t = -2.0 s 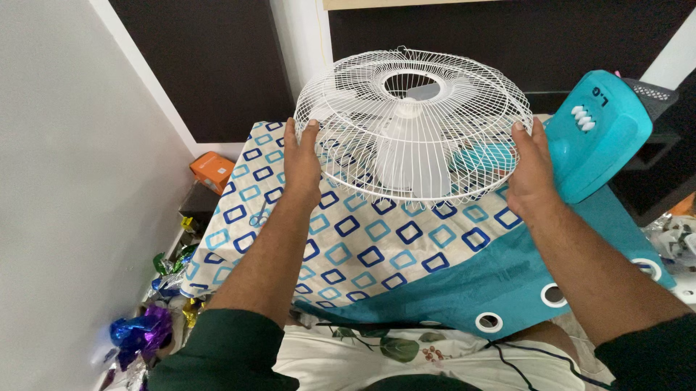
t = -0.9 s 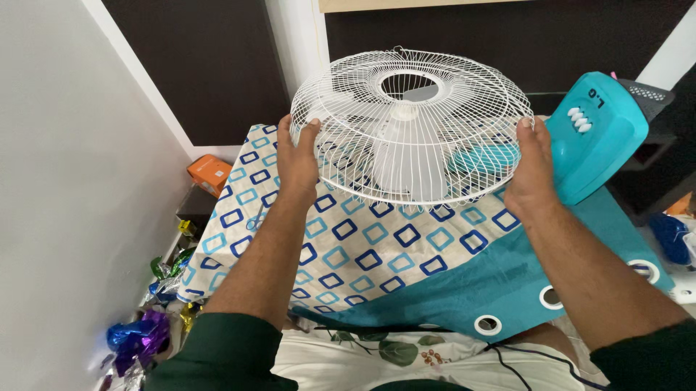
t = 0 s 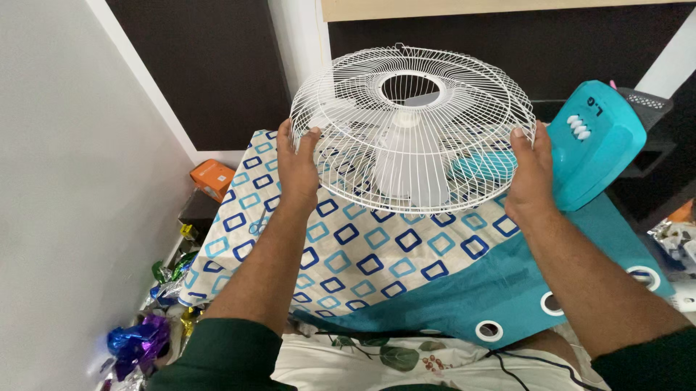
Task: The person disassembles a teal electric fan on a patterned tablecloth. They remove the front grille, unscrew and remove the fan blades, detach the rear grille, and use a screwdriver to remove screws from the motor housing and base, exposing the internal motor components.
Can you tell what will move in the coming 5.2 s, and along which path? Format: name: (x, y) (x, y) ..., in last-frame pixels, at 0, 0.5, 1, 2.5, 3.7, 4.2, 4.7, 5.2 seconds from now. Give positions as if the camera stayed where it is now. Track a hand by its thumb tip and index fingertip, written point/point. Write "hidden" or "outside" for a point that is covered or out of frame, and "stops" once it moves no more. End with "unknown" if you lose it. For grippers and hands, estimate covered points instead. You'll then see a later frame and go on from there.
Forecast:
white wire front grille with open centre ring: (412, 112) (409, 103) (354, 89) (194, 185) (254, 169) (272, 170) stops
yellow screwdriver: hidden hidden (304, 200) (304, 200) hidden hidden (366, 237) (314, 270)
left hand: (313, 134)/(295, 124) (300, 130)/(286, 110) (220, 159)/(213, 144) (220, 224)/(208, 222) (258, 228)/(262, 224) (284, 233)/(286, 230) (267, 244)/(256, 239) (274, 253)/(247, 233)
right hand: (518, 134)/(528, 125) (521, 127)/(536, 102) (452, 132)/(494, 74) (336, 267)/(326, 253) (337, 222)/(332, 214) (353, 221)/(356, 216) (362, 245)/(372, 238) (314, 275)/(314, 267)

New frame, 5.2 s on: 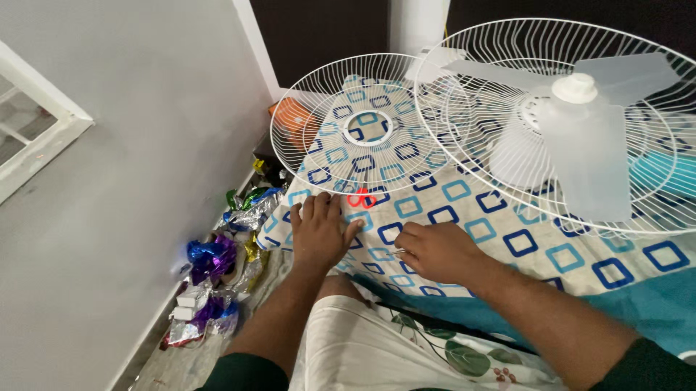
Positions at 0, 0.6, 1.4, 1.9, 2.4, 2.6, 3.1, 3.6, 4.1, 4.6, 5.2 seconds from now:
teal fan with white rear grille: (538, 117) (538, 117) (538, 117) (538, 117) (538, 117) (538, 117) (538, 117) (538, 117) (538, 117) (538, 117) (560, 107)
translucent three-blade fan rotor: (574, 102) (574, 102) (574, 102) (574, 102) (574, 102) (574, 102) (574, 102) (574, 102) (574, 102) (574, 102) (573, 88)
white round blade cap nut: (575, 88) (575, 88) (575, 88) (575, 88) (575, 88) (575, 88) (575, 88) (575, 88) (575, 88) (575, 88) (576, 73)
red-handled scissors: (361, 198) (352, 207) (504, 236) outside outside outside outside outside stops
blue-handled scissors: hidden hidden (477, 230) (673, 252) (688, 259) (694, 261) outside outside outside outside hidden
yellow screwdriver: (400, 251) hidden hidden (690, 301) outside outside outside outside outside outside outside
left hand: (361, 224)/(335, 195) (353, 227)/(338, 205) (466, 239)/(465, 242) (642, 262)/(657, 262) (687, 276)/(691, 282) outside (673, 276)/(684, 279) (669, 286)/(661, 279) (656, 313)/(668, 306) (486, 136)/(464, 100) (467, 128)/(440, 110)
right hand: (402, 258)/(403, 248) (370, 249)/(366, 217) (511, 272)/(496, 255) (685, 301)/(666, 288) outside outside outside outside outside outside outside

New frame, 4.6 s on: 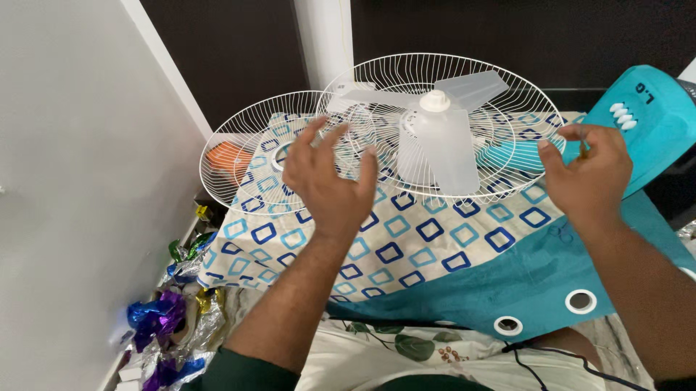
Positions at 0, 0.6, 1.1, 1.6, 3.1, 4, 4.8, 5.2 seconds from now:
teal fan with white rear grille: (431, 126) (438, 123) (436, 127) (442, 139) (456, 133) (451, 124) stops
translucent three-blade fan rotor: (435, 112) (441, 108) (437, 112) (447, 127) (459, 136) (453, 131) stops
white round blade cap nut: (435, 101) (441, 96) (437, 101) (447, 119) (461, 134) (455, 130) stops
yellow screwdriver: (584, 152) (549, 201) (537, 205) (527, 238) (569, 212) hidden hidden (529, 200)
left hand: (369, 153)/(344, 129) (365, 149)/(346, 136) (359, 164)/(358, 149) (365, 205)/(341, 164) (382, 201)/(363, 170) (408, 182)/(399, 152) (431, 123)/(433, 138) (434, 122)/(436, 141)
right hand: (546, 146)/(564, 145) (546, 141)/(543, 143) (538, 155)/(535, 162) (529, 196)/(544, 174) (556, 199)/(582, 183) (498, 158)/(505, 150) (443, 129)/(471, 134) (447, 139)/(471, 130)

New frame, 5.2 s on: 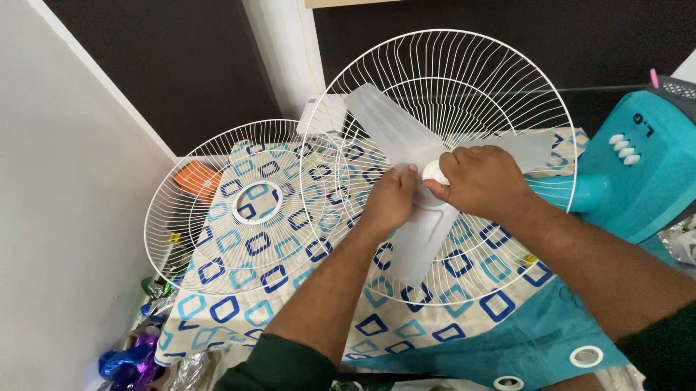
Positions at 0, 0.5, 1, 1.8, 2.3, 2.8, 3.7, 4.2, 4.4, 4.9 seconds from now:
left hand: (412, 165)/(417, 184) (412, 174)/(427, 189) (431, 210)/(421, 203) (400, 212)/(390, 165) (412, 223)/(391, 184) (429, 207)/(411, 160) (428, 205)/(408, 165) (430, 204)/(414, 175) (431, 206)/(415, 175) (426, 206)/(414, 181)
right hand: (428, 186)/(456, 173) (427, 178)/(459, 180) (430, 178)/(464, 181) (455, 185)/(430, 170) (426, 180)/(450, 165) (438, 189)/(441, 164) (438, 189)/(433, 166) (436, 187)/(441, 160) (435, 184)/(447, 155) (442, 184)/(438, 153)

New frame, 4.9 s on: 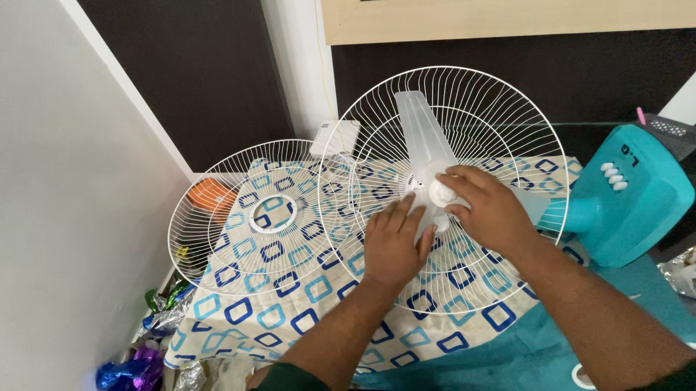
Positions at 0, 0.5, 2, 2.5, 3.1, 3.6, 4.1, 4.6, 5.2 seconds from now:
white round blade cap nut: (442, 192) (441, 195) (445, 194) (451, 202) (326, 210) (307, 232) (291, 251) (277, 268) (277, 268)
left hand: (432, 229)/(421, 204) (431, 221)/(424, 164) (435, 224)/(422, 167) (427, 203)/(401, 164) (339, 216)/(326, 198) (303, 261)/(288, 268) (305, 222)/(291, 223) (433, 196)/(411, 188) (440, 200)/(429, 200)
right hand: (448, 208)/(444, 179) (441, 213)/(438, 181) (441, 212)/(450, 183) (442, 219)/(455, 182) (418, 249)/(418, 218) (451, 241)/(456, 212) (462, 219)/(480, 185) (446, 200)/(465, 177) (450, 201)/(463, 184)

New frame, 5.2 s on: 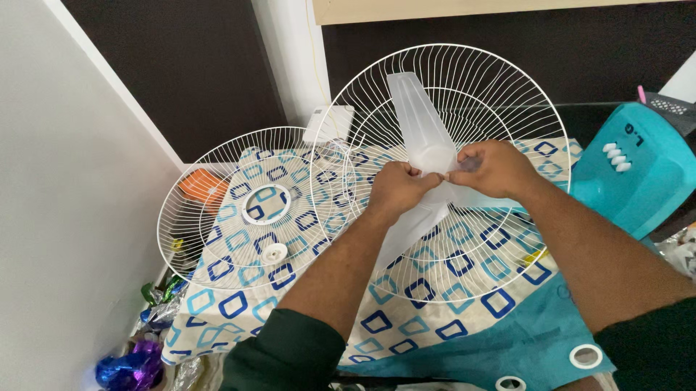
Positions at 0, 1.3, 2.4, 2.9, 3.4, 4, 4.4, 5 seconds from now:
translucent three-blade fan rotor: (440, 173) (440, 164) (322, 211) (193, 186) (262, 197) (259, 207) stops
left hand: (438, 181)/(427, 182) (438, 171)/(427, 173) (271, 269)/(283, 280) (203, 242)/(216, 243) (268, 227)/(241, 220) (327, 209)/(294, 192) (325, 215)/(310, 193) (323, 215)/(310, 194)
right hand: (448, 183)/(461, 166) (445, 165)/(466, 142) (394, 202)/(414, 191) (427, 231)/(436, 204) (425, 252)/(433, 218) (425, 214)/(449, 178) (428, 199)/(441, 168) (429, 201)/(436, 167)

